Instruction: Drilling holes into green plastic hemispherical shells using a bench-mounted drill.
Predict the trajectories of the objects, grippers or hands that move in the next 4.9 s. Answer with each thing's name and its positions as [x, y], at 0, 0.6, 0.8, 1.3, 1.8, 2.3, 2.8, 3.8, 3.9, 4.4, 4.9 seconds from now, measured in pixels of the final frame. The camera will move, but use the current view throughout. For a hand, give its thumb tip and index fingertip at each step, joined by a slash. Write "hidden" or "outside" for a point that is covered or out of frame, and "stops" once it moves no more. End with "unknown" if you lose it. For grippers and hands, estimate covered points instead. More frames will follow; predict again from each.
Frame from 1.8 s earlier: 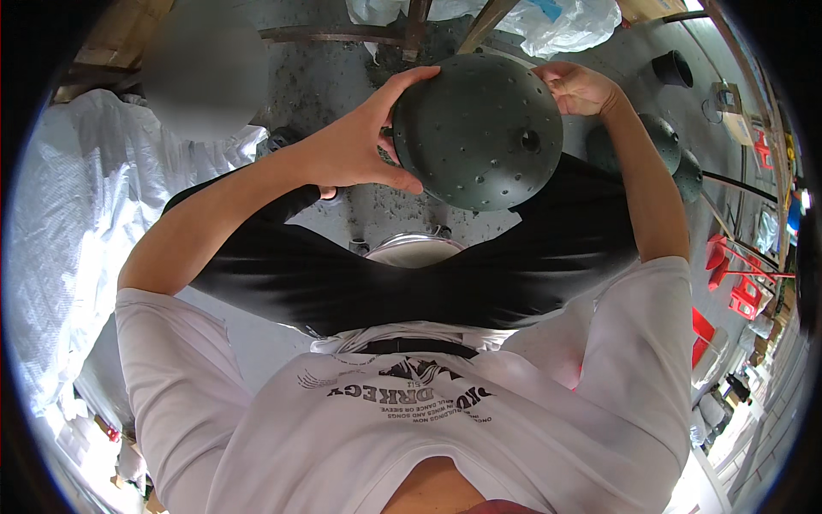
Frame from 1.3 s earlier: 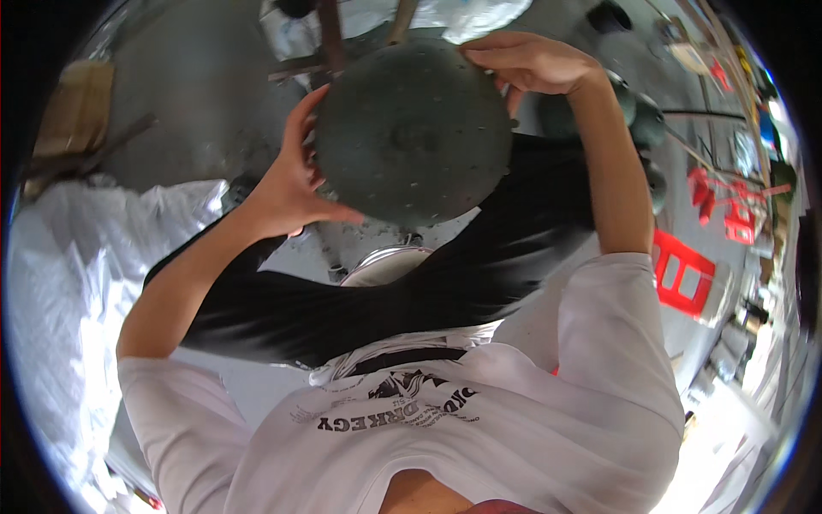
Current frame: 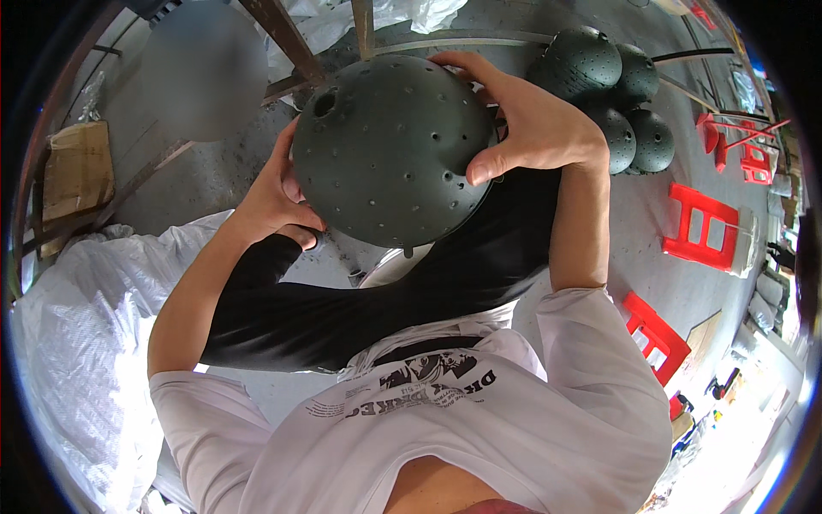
dark green perforated plastic dome shell: [392, 150] [386, 143] [385, 140] [380, 132] [373, 135] [367, 149] [328, 132] [319, 120] [311, 117] [296, 127] [307, 129]
left hand: [323, 227]/[313, 113] [333, 224]/[303, 105] [345, 228]/[300, 108] [350, 221]/[291, 109] [337, 199]/[296, 118] [335, 199]/[297, 138] [313, 162]/[269, 126] [312, 159]/[258, 130] [315, 152]/[251, 135] [306, 153]/[240, 160] [314, 155]/[252, 155]
right hand: [472, 188]/[436, 57] [481, 193]/[441, 52] [484, 190]/[444, 52] [459, 173]/[438, 43] [451, 174]/[422, 56] [423, 151]/[385, 66] [370, 119]/[334, 66] [351, 99]/[300, 68] [346, 88]/[290, 66] [326, 95]/[272, 83] [333, 101]/[284, 84]

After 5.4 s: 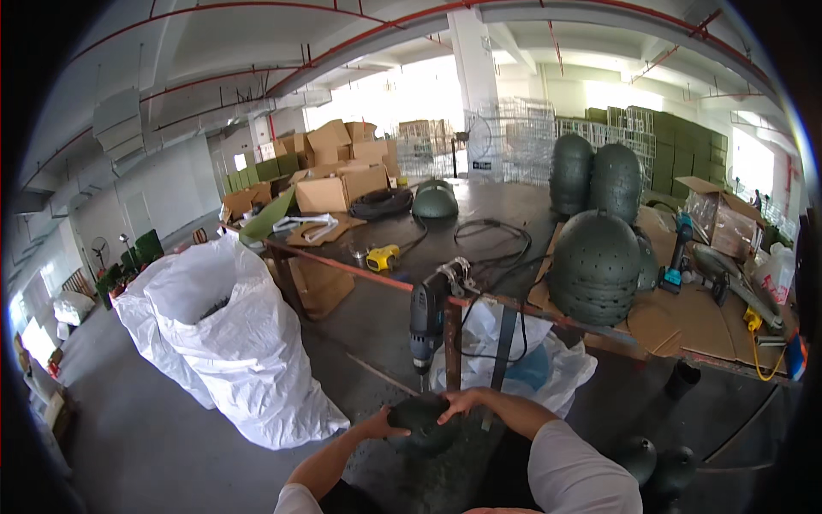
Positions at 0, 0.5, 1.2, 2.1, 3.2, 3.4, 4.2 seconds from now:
left hand: [410, 433]/[392, 406] [414, 439]/[396, 412] [410, 430]/[394, 393] [408, 424]/[399, 389] [409, 417]/[400, 391] stops
right hand: [439, 422]/[437, 403] [449, 429]/[442, 410] [446, 417]/[439, 384] [442, 411]/[438, 383] [444, 403]/[442, 387] stops

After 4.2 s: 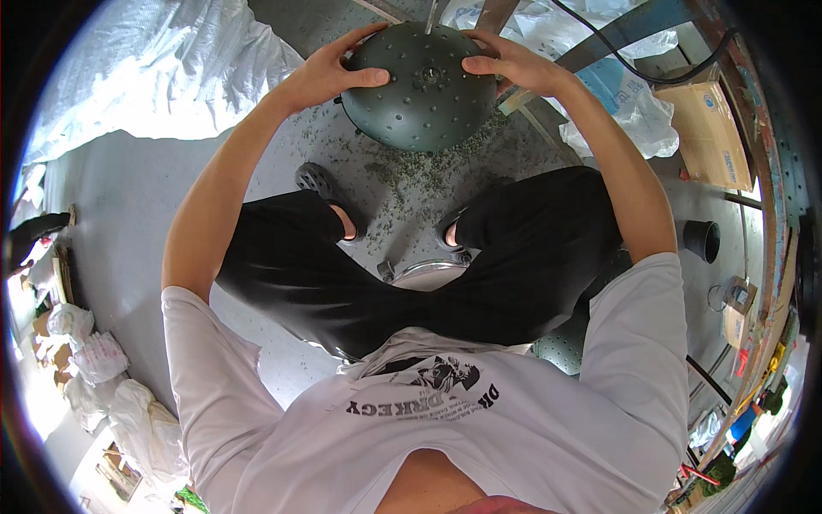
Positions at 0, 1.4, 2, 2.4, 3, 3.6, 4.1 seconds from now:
dark green perforated plastic dome shell: [420, 86] [414, 86] [412, 85] [418, 93] [414, 88] [422, 88] [427, 107]
left hand: [385, 80]/[382, 29] [385, 74]/[384, 31] [387, 72]/[385, 30] [398, 78]/[389, 36] [389, 73]/[384, 34] [391, 68]/[386, 29] [403, 73]/[378, 67]
right hand: [463, 66]/[462, 35] [462, 64]/[463, 40] [464, 62]/[467, 41] [475, 69]/[471, 46] [465, 67]/[466, 46] [469, 52]/[467, 35] [456, 111]/[448, 53]

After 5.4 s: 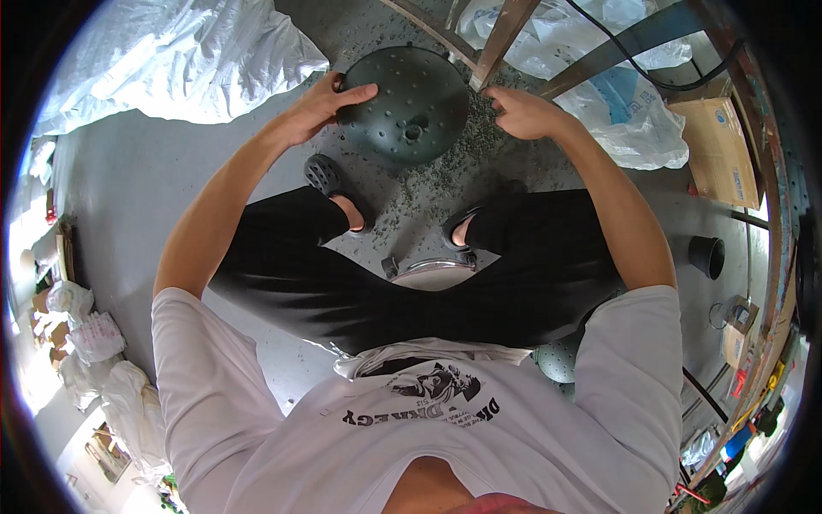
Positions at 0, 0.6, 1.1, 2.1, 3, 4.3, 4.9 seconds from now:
dark green perforated plastic dome shell: [403, 105] [409, 88] [421, 83] [435, 80] [439, 75] [437, 79] [436, 82]
left hand: [379, 87]/[361, 80] [371, 78]/[353, 66] [383, 70]/[357, 59] [401, 63]/[386, 35] [407, 66]/[391, 31] stops
right hand: [480, 126]/[485, 87] [447, 104]/[467, 65] [455, 90]/[465, 50] [465, 81]/[485, 45] [470, 74]/[493, 43] [475, 70]/[494, 45] [477, 70]/[495, 50]

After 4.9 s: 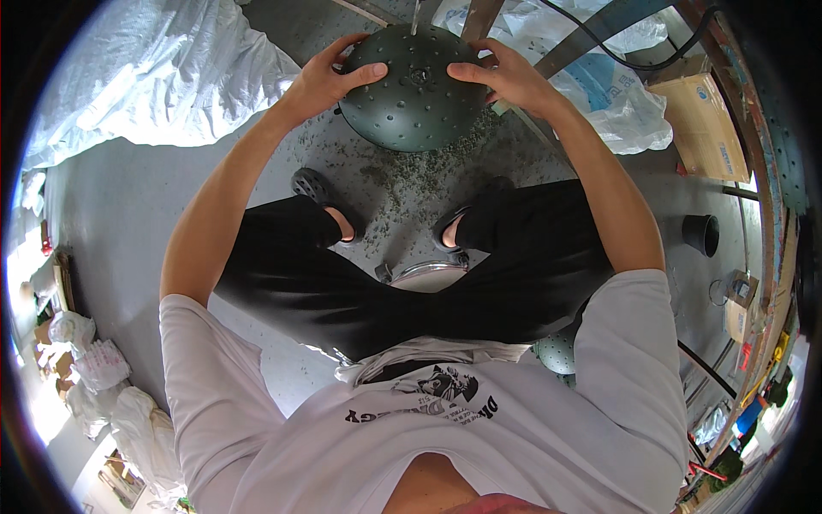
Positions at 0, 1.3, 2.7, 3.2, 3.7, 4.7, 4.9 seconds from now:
dark green perforated plastic dome shell: [412, 87] [409, 89] [408, 91] [408, 75] [411, 104] [409, 109] [411, 101]
left hand: [383, 70]/[368, 41] [380, 67]/[364, 38] [378, 58]/[364, 41] [383, 25]/[364, 14] [385, 84]/[366, 60] [369, 85]/[351, 79] [365, 74]/[364, 83]
right hand: [451, 73]/[469, 50] [448, 72]/[464, 54] [451, 69]/[469, 58] [459, 50]/[473, 39] [442, 101]/[461, 61] [453, 70]/[450, 61] [461, 70]/[455, 54]

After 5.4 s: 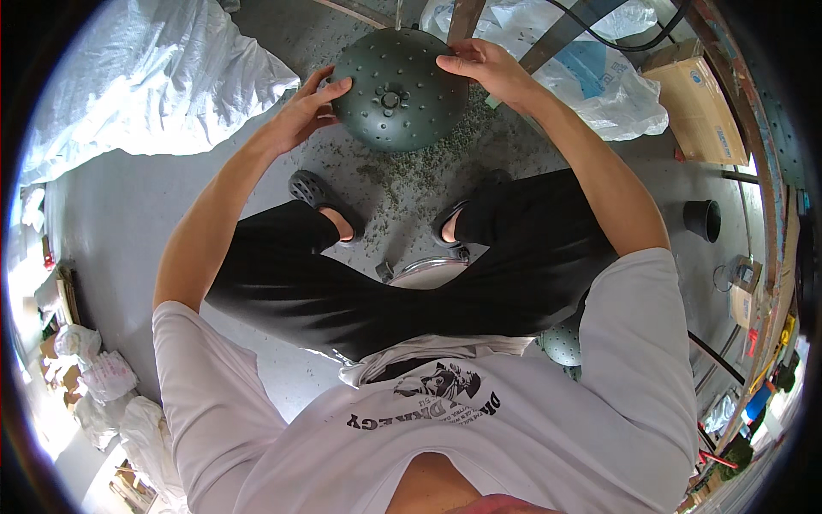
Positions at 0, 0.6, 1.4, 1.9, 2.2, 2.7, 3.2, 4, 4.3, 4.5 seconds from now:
left hand: [344, 79]/[338, 73] [370, 99]/[349, 55] [376, 86]/[356, 49] [366, 73]/[350, 41] [366, 68]/[352, 44] [362, 60]/[352, 39] stops
right hand: [439, 64]/[450, 49] [436, 60]/[447, 43] [435, 81]/[446, 49] [432, 69]/[446, 39] [434, 66]/[447, 39] stops

